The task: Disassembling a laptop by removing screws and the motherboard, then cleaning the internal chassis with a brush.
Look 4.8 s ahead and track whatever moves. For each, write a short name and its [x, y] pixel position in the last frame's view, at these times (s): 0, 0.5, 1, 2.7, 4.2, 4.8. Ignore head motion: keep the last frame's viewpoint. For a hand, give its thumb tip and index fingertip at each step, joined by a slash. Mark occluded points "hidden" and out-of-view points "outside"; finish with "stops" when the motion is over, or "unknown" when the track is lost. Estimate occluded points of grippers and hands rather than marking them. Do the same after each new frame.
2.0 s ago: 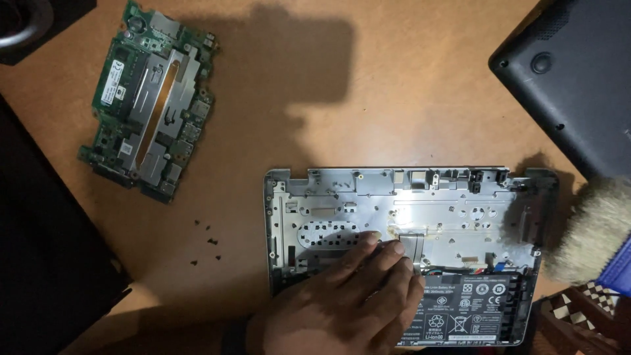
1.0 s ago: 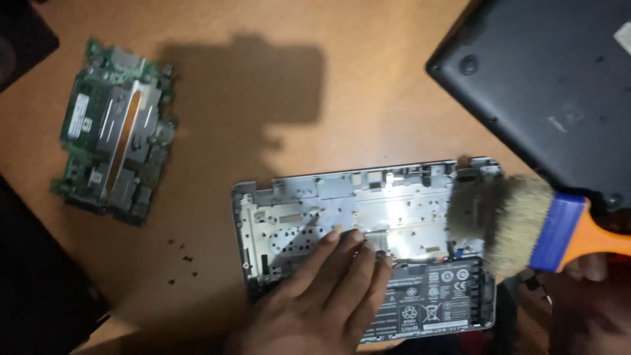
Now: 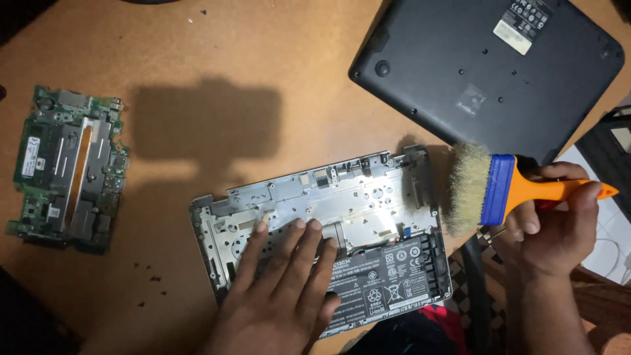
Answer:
paintbrush with orange handle and blue band: [513, 190] [506, 188] [509, 185] [627, 184] [623, 227] [574, 196]
left hand: [342, 296]/[335, 241] [343, 304]/[336, 248] [342, 304]/[335, 248] [333, 304]/[321, 254] [339, 165]/[365, 152] [378, 259]/[372, 226]
right hand: [591, 187]/[543, 176] [586, 193]/[540, 179] [594, 187]/[543, 175] [599, 266]/[607, 246] outside [620, 251]/[609, 226]

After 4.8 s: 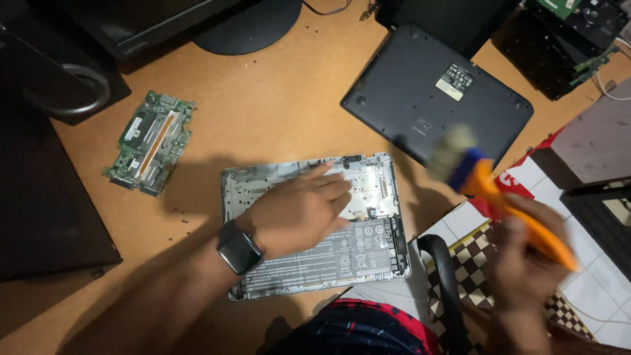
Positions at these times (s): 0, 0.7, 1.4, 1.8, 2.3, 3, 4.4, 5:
paintbrush with orange handle and blue band: [481, 181] [404, 164] [427, 135] [428, 158] [466, 178] [471, 180] [418, 143] [413, 141]
left hand: [347, 219]/[346, 199] [355, 241]/[350, 187] [358, 242]/[347, 192] [358, 240]/[348, 188] [346, 203]/[343, 164] [360, 189]/[342, 172] [267, 248]/[261, 210] [328, 172]/[325, 166]
right hand: [511, 216]/[508, 203] [433, 161]/[428, 153] [444, 147]/[433, 139] [453, 158]/[452, 152] [506, 190]/[497, 185] [512, 195]/[503, 189] [436, 184]/[438, 164] [425, 185]/[422, 163]

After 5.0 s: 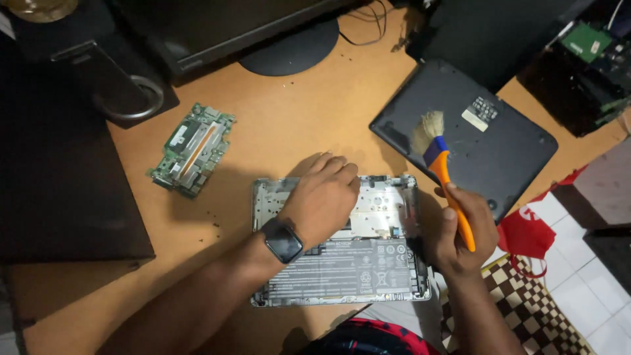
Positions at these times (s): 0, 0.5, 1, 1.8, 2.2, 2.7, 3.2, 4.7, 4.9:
paintbrush with orange handle and blue band: [441, 166] [441, 168] [441, 168] [441, 170] [443, 172] [459, 165] [342, 166] [325, 166] [307, 150]
open silver laptop chassis with battery: [339, 238] [339, 239] [339, 238] [338, 239] [337, 240] [332, 235] [326, 233] [332, 237] [335, 239]
left hand: [354, 190]/[352, 184] [352, 181]/[353, 185] [349, 181]/[351, 186] [351, 180]/[353, 185] [350, 195]/[348, 201] [363, 307]/[366, 269] [347, 281]/[359, 269] [351, 300]/[373, 282] [352, 318]/[374, 287]
right hand: [451, 209]/[449, 187] [452, 210]/[450, 188] [454, 210]/[452, 190] [458, 210]/[456, 192] [461, 211]/[460, 192] [491, 183]/[488, 181] [370, 156]/[369, 155] [352, 163]/[347, 154] [332, 154]/[327, 149]

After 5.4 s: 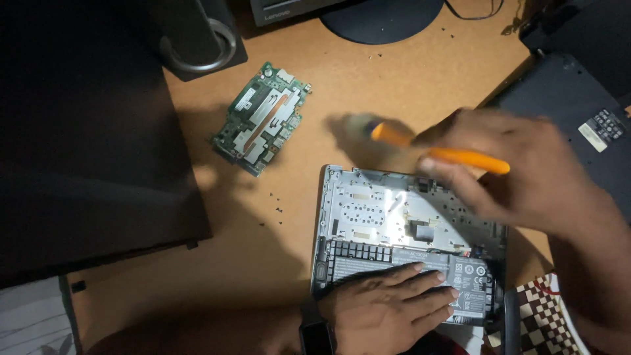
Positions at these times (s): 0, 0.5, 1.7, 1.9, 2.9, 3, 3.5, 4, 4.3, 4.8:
paintbrush with orange handle and blue band: [396, 137] [398, 160] [334, 157] [351, 139] [485, 261] [534, 259] [601, 212] [424, 319] [442, 334] [364, 345]
left hand: [423, 328]/[450, 310] [421, 342]/[447, 309] [424, 336]/[441, 312] [424, 336]/[439, 313] outside outside outside outside/[399, 323] outside/[399, 321] outside/[398, 329]
right hand: [427, 168]/[414, 159] [410, 178]/[410, 182] [348, 165]/[363, 175] [360, 148]/[365, 156] [544, 268]/[531, 257] [599, 272]/[581, 264] outside [444, 318]/[420, 297] [439, 316]/[425, 302] [382, 322]/[383, 308]

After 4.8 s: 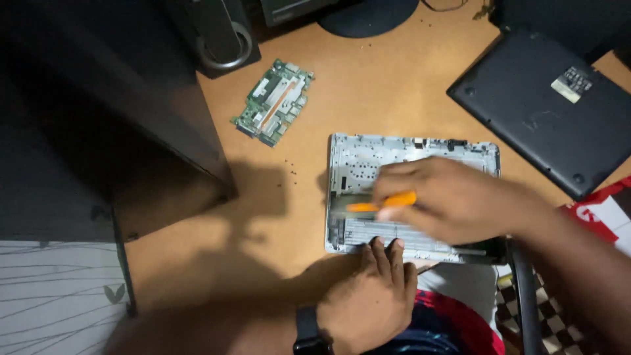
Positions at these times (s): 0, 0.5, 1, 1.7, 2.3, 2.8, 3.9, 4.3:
paintbrush with orange handle and blue band: [367, 206] [357, 210] [397, 203] [383, 181] [496, 101] [410, 90] [407, 83] [407, 83]
left hand: [401, 288]/[408, 263] [398, 292]/[411, 265] [400, 291]/[413, 265] [397, 296]/[414, 266] [423, 292]/[442, 240] [420, 283]/[445, 250] [420, 256]/[447, 244] [424, 252]/[447, 234]
right hand: [384, 212]/[387, 217] [386, 211]/[376, 212] [387, 207]/[398, 209] [404, 189]/[393, 192] [515, 128]/[509, 107] [452, 126]/[411, 98] [525, 259]/[523, 235] [527, 253]/[531, 229]

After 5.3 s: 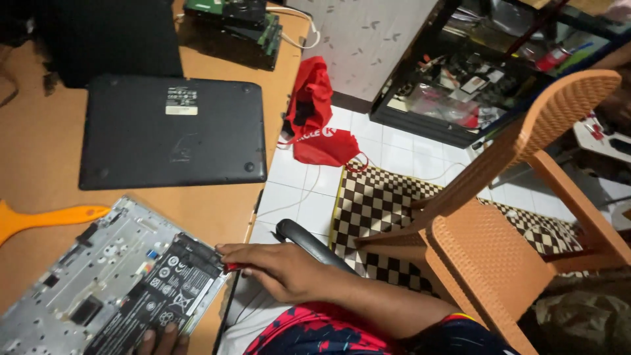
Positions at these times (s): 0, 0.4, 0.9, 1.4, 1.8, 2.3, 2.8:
open silver laptop chassis with battery: [109, 328] [108, 327] [96, 339] stops
small red screwdriver: [233, 266] [270, 224] [202, 228] [191, 234] [173, 248] [163, 256] [153, 265]
right hand: [247, 270]/[225, 263] [269, 230]/[270, 222] [204, 232]/[198, 216] [192, 243]/[184, 227] [172, 263]/[175, 246] [176, 265]/[182, 253] [144, 281]/[152, 277]

